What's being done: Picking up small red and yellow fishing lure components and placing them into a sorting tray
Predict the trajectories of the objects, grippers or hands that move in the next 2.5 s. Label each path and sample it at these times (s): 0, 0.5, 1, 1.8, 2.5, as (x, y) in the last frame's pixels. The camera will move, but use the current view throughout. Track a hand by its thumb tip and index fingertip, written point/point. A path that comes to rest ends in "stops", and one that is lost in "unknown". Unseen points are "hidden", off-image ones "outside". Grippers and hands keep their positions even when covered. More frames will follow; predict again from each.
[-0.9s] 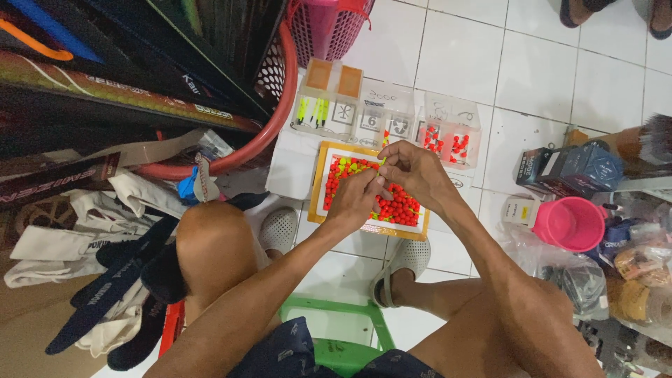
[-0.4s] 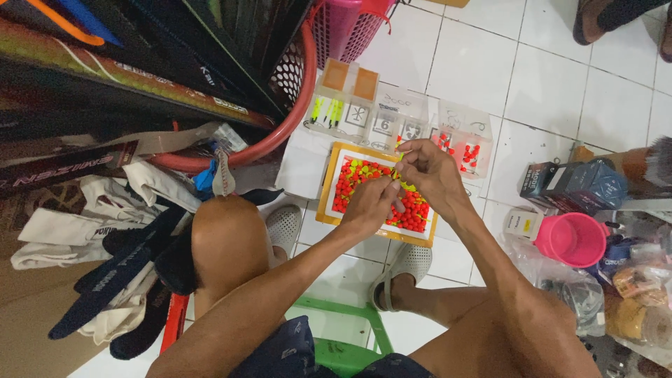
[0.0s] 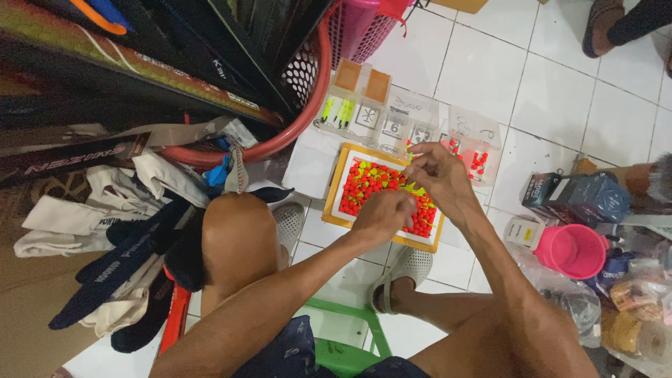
small yellow fishing lure piece: (410, 155) (412, 139) (380, 110) hidden hidden
left hand: (411, 199)/(413, 215) (418, 238)/(415, 243) (418, 245)/(400, 255) (406, 266)/(394, 270) (385, 264)/(383, 267)
right hand: (410, 170)/(411, 151) (415, 149)/(415, 130) (380, 115)/(383, 102) (432, 158)/(425, 156) (420, 185)/(421, 190)

